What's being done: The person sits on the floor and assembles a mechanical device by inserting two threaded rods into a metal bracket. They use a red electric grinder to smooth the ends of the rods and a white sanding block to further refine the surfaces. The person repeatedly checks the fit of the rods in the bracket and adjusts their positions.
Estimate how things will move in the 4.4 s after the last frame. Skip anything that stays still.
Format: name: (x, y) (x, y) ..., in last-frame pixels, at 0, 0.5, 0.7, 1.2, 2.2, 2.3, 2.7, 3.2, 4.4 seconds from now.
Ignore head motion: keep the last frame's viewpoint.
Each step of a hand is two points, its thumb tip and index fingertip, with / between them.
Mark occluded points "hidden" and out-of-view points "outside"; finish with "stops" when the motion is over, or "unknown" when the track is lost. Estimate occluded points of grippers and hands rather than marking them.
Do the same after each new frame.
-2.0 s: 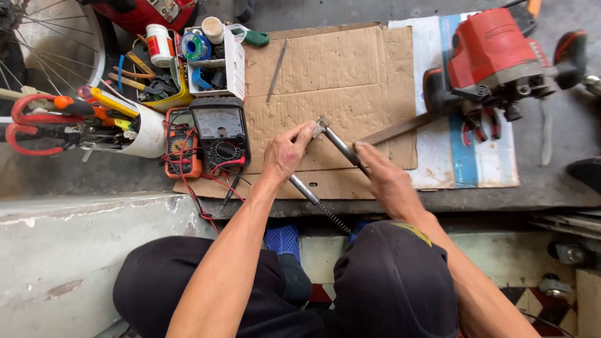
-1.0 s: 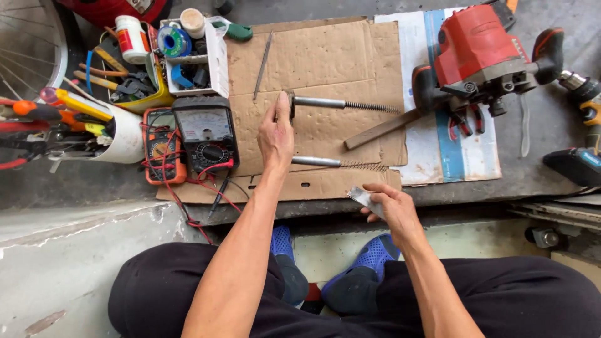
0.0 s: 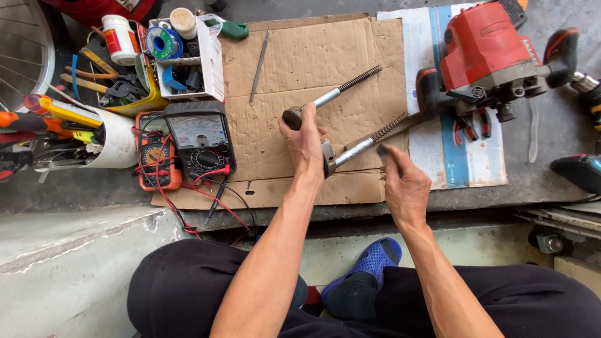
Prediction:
small white-grey sanding piece: (384, 155) (367, 142) (342, 159) (355, 147) (366, 139) (358, 146) (342, 155) (357, 152) (383, 160)
left hand: (314, 105)/(283, 119) (309, 101)/(281, 109) (310, 102)/(282, 109) (311, 103)/(285, 108) stops
right hand: (387, 159)/(385, 146) (370, 169)/(358, 144) (351, 182)/(340, 158) (356, 166)/(342, 146) (372, 176)/(362, 140) (366, 182)/(357, 143) (353, 193)/(342, 154) (354, 189)/(352, 154) (394, 164)/(397, 149)

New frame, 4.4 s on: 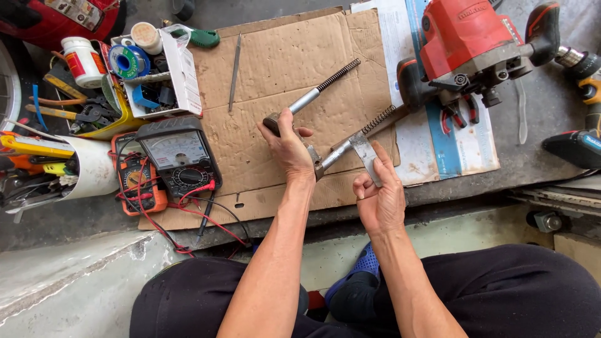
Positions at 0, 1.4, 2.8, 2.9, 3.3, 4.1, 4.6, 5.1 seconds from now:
small white-grey sanding piece: (366, 157) (347, 138) (357, 135) (343, 150) (330, 163) (348, 139) (339, 147) (340, 139)
left hand: (289, 104)/(263, 113) (284, 103)/(259, 113) (285, 103)/(273, 104) (284, 102)/(278, 106) (286, 105)/(279, 108) (282, 103)/(277, 106) (286, 105)/(278, 108) (292, 103)/(258, 115)
right hand: (377, 161)/(380, 144) (344, 170)/(339, 138) (337, 166)/(348, 138) (326, 177)/(338, 148) (324, 188)/(331, 160) (337, 175)/(339, 142) (334, 181)/(337, 146) (329, 177)/(336, 142)

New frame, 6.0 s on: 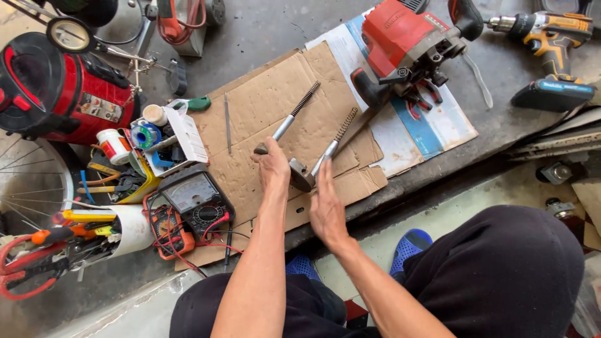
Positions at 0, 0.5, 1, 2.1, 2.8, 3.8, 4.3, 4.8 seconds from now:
small white-grey sanding piece: (327, 159) (335, 147) (324, 157) (314, 163) (306, 163) (325, 180) (331, 176) (345, 167)
left hand: (270, 136)/(258, 154) (271, 137)/(264, 153) (271, 137)/(265, 152) (268, 135)/(257, 153) (265, 135)/(251, 151) (303, 147)/(272, 138) (303, 143)/(275, 138) (304, 149)/(274, 143)
right hand: (322, 191)/(327, 154) (329, 183)/(332, 148) (329, 189)/(324, 153) (342, 191)/(312, 161) (333, 183)/(304, 164) (340, 209)/(323, 180) (340, 209)/(326, 181) (344, 205)/(335, 175)

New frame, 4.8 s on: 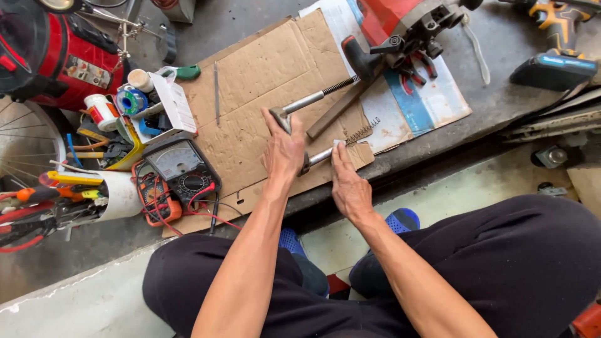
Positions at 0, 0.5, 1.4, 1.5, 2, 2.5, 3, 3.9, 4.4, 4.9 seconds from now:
metal bracket with two spring-tipped rods: (293, 139) (289, 162) (272, 159) (260, 147) (269, 107) (287, 74) (291, 57) (298, 62) stops
small white-grey sanding piece: (338, 145) (316, 164) (344, 160) (346, 162) (389, 139) (315, 106) (303, 94) (316, 113) stops
left hand: (296, 122)/(267, 116) (312, 173)/(269, 151) (267, 129)/(261, 128) (256, 119)/(252, 117) (272, 87)/(274, 82) (292, 53)/(297, 53) (298, 32)/(302, 51) (305, 36)/(307, 53) (305, 36)/(307, 57) (307, 37)/(306, 61)
right hand: (335, 183)/(327, 153) (327, 197)/(310, 170) (352, 169)/(348, 151) (359, 168)/(353, 150) (394, 145)/(393, 125) (328, 130)/(313, 111) (310, 120)/(305, 101) (327, 135)/(311, 114) (328, 137)/(313, 117) (324, 136)/(309, 118)

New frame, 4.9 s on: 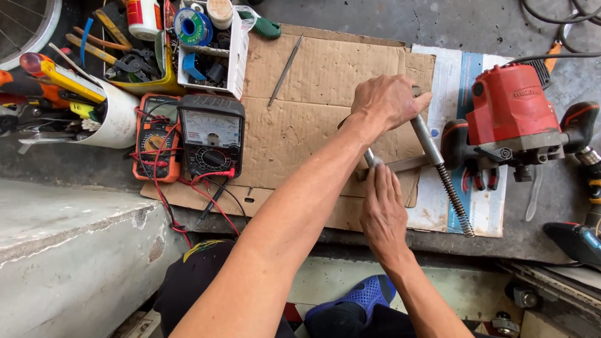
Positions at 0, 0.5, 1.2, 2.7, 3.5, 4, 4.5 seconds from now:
metal bracket with two spring-tipped rods: (394, 111) (406, 114) (402, 108) (404, 112) (389, 109) (387, 110) (393, 108)
small white-grey sanding piece: (377, 162) (392, 176) (388, 170) hidden (380, 163) (381, 158) (374, 142)
left hand: (427, 93)/(405, 111) (437, 93)/(415, 107) (425, 90)/(410, 102) (425, 93)/(413, 98) stops
right hand: (373, 192)/(371, 167) (383, 205)/(385, 180) (381, 202)/(385, 172) (358, 191)/(372, 162) (380, 197)/(377, 166) (381, 187)/(378, 160) (371, 186)/(371, 152)

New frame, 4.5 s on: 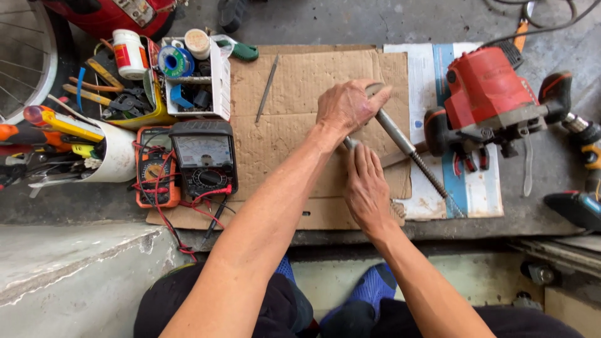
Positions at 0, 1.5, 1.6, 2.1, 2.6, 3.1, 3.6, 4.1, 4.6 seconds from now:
metal bracket with two spring-tipped rods: (364, 109) (329, 133) (329, 133) (330, 135) (331, 138) (320, 139) (320, 143) (293, 172) (284, 176)
small white-grey sanding piece: (355, 144) (358, 171) (353, 164) (343, 152) (345, 146) (348, 164) (355, 183) (349, 213) (328, 213)
left hand: (390, 92)/(381, 95) (343, 118)/(334, 137) (345, 119)/(335, 133) (346, 119)/(336, 133) (345, 123)/(340, 130) (331, 113)/(322, 136) (327, 117)/(316, 143) (293, 161)/(290, 163) (284, 160)/(277, 183)
right hand: (359, 186)/(353, 153) (364, 199)/(352, 172) (361, 192)/(349, 167) (353, 182)/(342, 162) (351, 175)/(344, 153) (355, 188)/(347, 166) (358, 203)/(350, 180) (349, 207)/(345, 191) (331, 240)/(328, 215)

